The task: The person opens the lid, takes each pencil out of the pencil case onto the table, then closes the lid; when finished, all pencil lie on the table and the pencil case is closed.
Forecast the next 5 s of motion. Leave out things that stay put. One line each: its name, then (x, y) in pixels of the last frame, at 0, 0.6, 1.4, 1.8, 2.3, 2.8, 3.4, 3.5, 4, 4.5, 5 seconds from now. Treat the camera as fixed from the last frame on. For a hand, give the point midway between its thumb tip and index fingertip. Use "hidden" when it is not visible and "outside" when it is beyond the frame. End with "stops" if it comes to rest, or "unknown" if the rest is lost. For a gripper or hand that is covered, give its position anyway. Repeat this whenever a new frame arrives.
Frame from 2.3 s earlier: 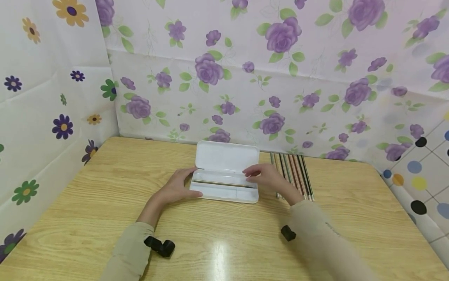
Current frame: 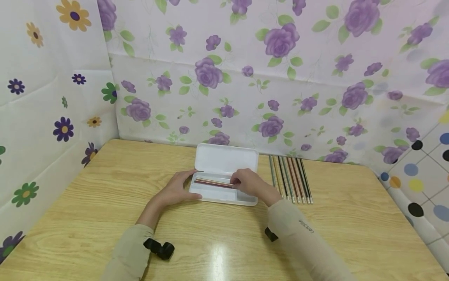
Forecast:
yellow pencil: (222, 183) (226, 167) (270, 156) (298, 172) (312, 173) (310, 180) stops
right hand: (229, 184) (233, 173) (269, 162) (290, 164) (307, 175) (306, 181) (306, 181) (306, 181) (303, 175) (268, 172) (239, 179)

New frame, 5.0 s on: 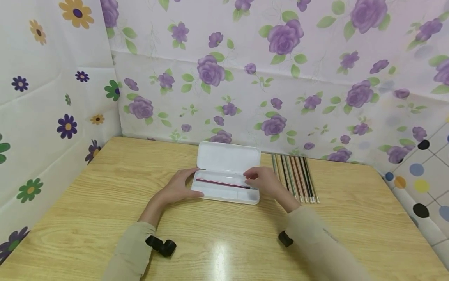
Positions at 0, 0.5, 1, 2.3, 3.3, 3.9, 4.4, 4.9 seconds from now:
red pencil: (225, 184) (224, 184) (225, 183) (236, 159) (296, 157) (319, 174) (319, 180) (318, 180)
right hand: (241, 178) (228, 181) (229, 183) (241, 167) (292, 160) (313, 175) (314, 180) (313, 180)

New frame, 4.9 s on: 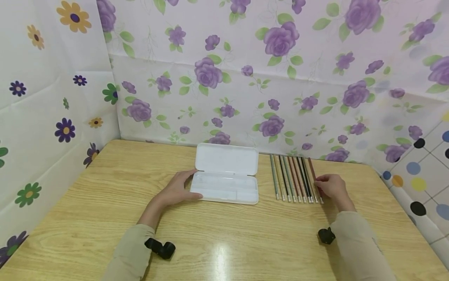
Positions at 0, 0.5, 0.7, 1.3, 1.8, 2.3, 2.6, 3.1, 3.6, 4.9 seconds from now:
white plastic pencil case: (226, 174) (226, 174) (226, 174) (226, 174) (226, 175) (226, 176) (225, 179) (224, 187) stops
right hand: (311, 180) (304, 170) (292, 165) (259, 153) (253, 150) (252, 153) (251, 162) (245, 180) (242, 189) (243, 197)

